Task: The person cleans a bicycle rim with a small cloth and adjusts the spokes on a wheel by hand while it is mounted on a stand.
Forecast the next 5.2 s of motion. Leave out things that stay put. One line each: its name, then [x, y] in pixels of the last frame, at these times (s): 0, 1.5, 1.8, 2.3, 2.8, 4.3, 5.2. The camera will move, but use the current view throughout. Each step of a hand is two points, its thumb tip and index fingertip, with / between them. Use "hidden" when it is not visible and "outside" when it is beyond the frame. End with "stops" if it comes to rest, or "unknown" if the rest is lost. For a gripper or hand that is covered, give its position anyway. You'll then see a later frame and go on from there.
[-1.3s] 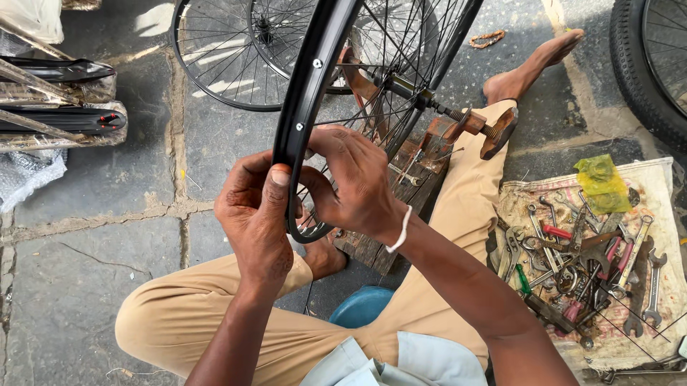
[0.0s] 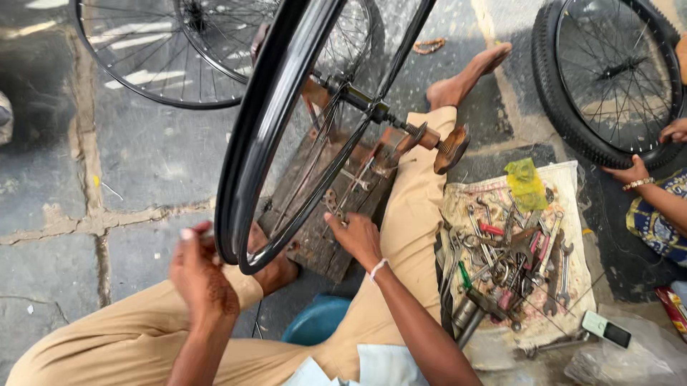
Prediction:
black spoked bicycle wheel without tire: [322, 102] [303, 156] [294, 149] [276, 155] [283, 157] [294, 151] [382, 97]
small round metal spoke wrench: [341, 220] hidden hidden hidden hidden hidden [293, 215]
left hand: [196, 229]/[215, 226] [279, 254]/[279, 260] [266, 252]/[255, 243] [263, 227]/[205, 181] [275, 262]/[265, 245] [282, 250]/[271, 236] [255, 223]/[254, 195]
right hand: [327, 217]/[349, 231] [318, 206]/[343, 229] [318, 204]/[342, 227] [318, 206]/[344, 230] [317, 205]/[344, 228] [319, 206]/[344, 228] [284, 232]/[277, 200]

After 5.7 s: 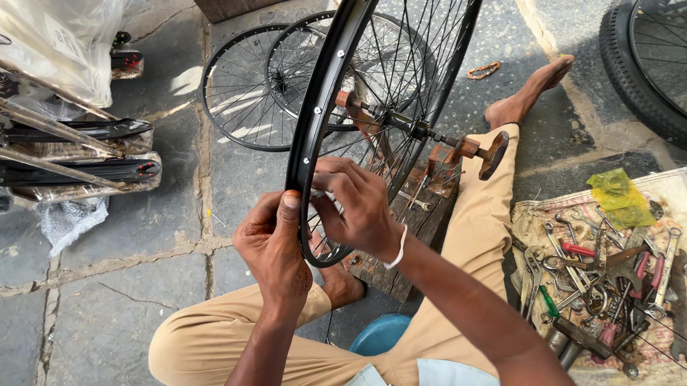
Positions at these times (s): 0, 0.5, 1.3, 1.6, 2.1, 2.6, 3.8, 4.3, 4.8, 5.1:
black spoked bicycle wheel without tire: [378, 118] [363, 120] [335, 174] [346, 188] [345, 186] [346, 185] [329, 189] [335, 178] [367, 131] [373, 129]
small round metal spoke wrench: [318, 193] [353, 135] hidden hidden hidden hidden hidden [377, 240] [348, 227] [316, 213]
left hand: [293, 196]/[302, 194] [297, 153]/[282, 118] [295, 264]/[298, 263] [316, 269]/[315, 259] [332, 269]/[329, 265] [334, 268]/[326, 259] [326, 264]/[314, 251] [302, 276]/[294, 257] [298, 235]/[297, 222] [294, 218]/[295, 214]
right hand: [310, 191]/[313, 176] [347, 163]/[359, 149] [371, 238]/[397, 256] [371, 237]/[398, 256] [370, 238]/[397, 257] [371, 238]/[396, 258] [371, 237]/[400, 254] [372, 245]/[382, 243] [324, 244]/[312, 206] [318, 238]/[301, 205]

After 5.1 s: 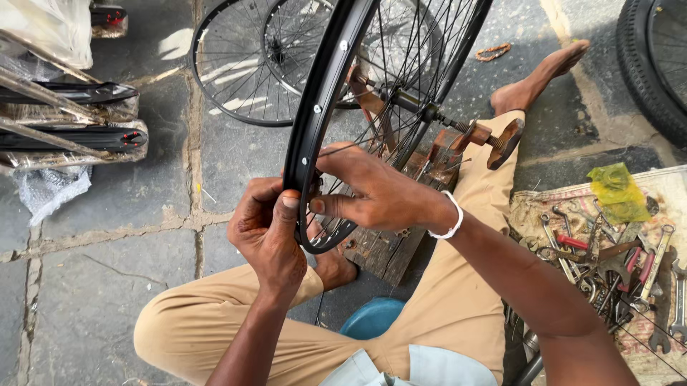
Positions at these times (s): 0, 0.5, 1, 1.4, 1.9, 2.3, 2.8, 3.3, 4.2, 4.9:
black spoked bicycle wheel without tire: [381, 96] [383, 102] [380, 102] [377, 121] [390, 129] [405, 120] [390, 124] [365, 138] [321, 135] [356, 151]
small round metal spoke wrench: [316, 187] [319, 192] [344, 127] [402, 223] hidden hidden hidden hidden hidden hidden
left hand: [291, 192]/[292, 187] [295, 191]/[295, 182] [307, 132]/[286, 90] [267, 226]/[283, 225] [311, 263]/[313, 251] [319, 259]/[321, 253] [319, 251]/[319, 242] [335, 247]/[329, 239] [307, 202]/[267, 163] [337, 241]/[329, 231]
right hand: [316, 213]/[300, 178] [308, 185]/[317, 175] [340, 160]/[344, 136] [401, 220]/[415, 233] [382, 219]/[408, 240] [384, 217]/[410, 237] [378, 212]/[406, 233] stops

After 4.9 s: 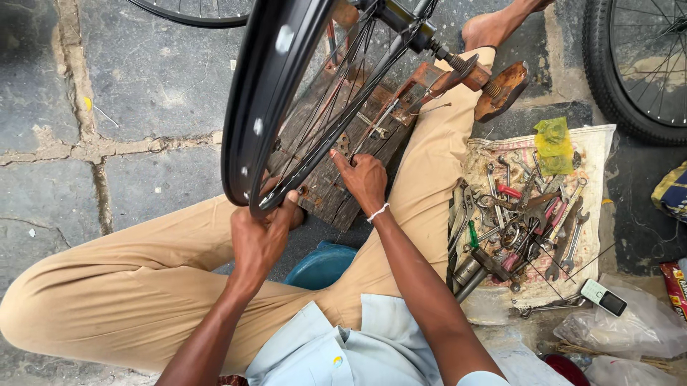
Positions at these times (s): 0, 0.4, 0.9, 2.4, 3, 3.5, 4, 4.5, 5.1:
black spoked bicycle wheel without tire: [320, 75] [348, 40] [434, 12] [334, 51] [363, 79] [350, 86] [345, 82] [322, 95] [301, 109]
small round metal spoke wrench: hidden [307, 185] [327, 146] [381, 174] [374, 177] [370, 178] [333, 177] [335, 151] [335, 154]
left hand: [293, 195]/[281, 181] [264, 203]/[266, 191] [277, 162]/[274, 137] [296, 115]/[287, 127] [309, 139]/[306, 137] [310, 129]/[295, 148] [302, 128]/[296, 142] [263, 103]/[272, 108] [292, 210]/[288, 206]
right hand: [333, 154]/[362, 179] [310, 200]/[315, 174] [308, 160]/[317, 119] [381, 179]/[379, 181] [373, 178]/[373, 181] [370, 178]/[370, 182] [330, 185]/[336, 175] [332, 162]/[333, 153] [333, 163]/[335, 154]

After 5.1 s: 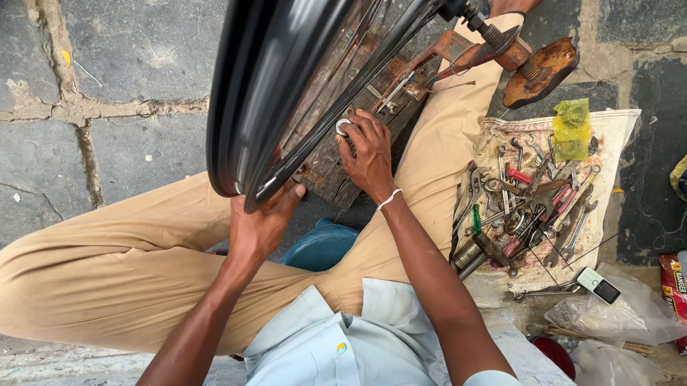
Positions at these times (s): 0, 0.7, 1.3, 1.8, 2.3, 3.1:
black spoked bicycle wheel without tire: [311, 75] [320, 56] [322, 70] [321, 63] outside outside
small round metal spoke wrench: [343, 128] [345, 127] [343, 128] [346, 132] [320, 158] [394, 156]
left hand: [297, 188]/[292, 182] [281, 186]/[266, 168] [292, 149]/[228, 99] [301, 176]/[288, 160] [280, 170]/[284, 163] [330, 144]/[340, 141]
right hand: [340, 137]/[343, 127] [342, 135]/[344, 123] [339, 139]/[341, 129] [342, 140]/[345, 129] [323, 168]/[330, 139] [365, 178]/[415, 146]

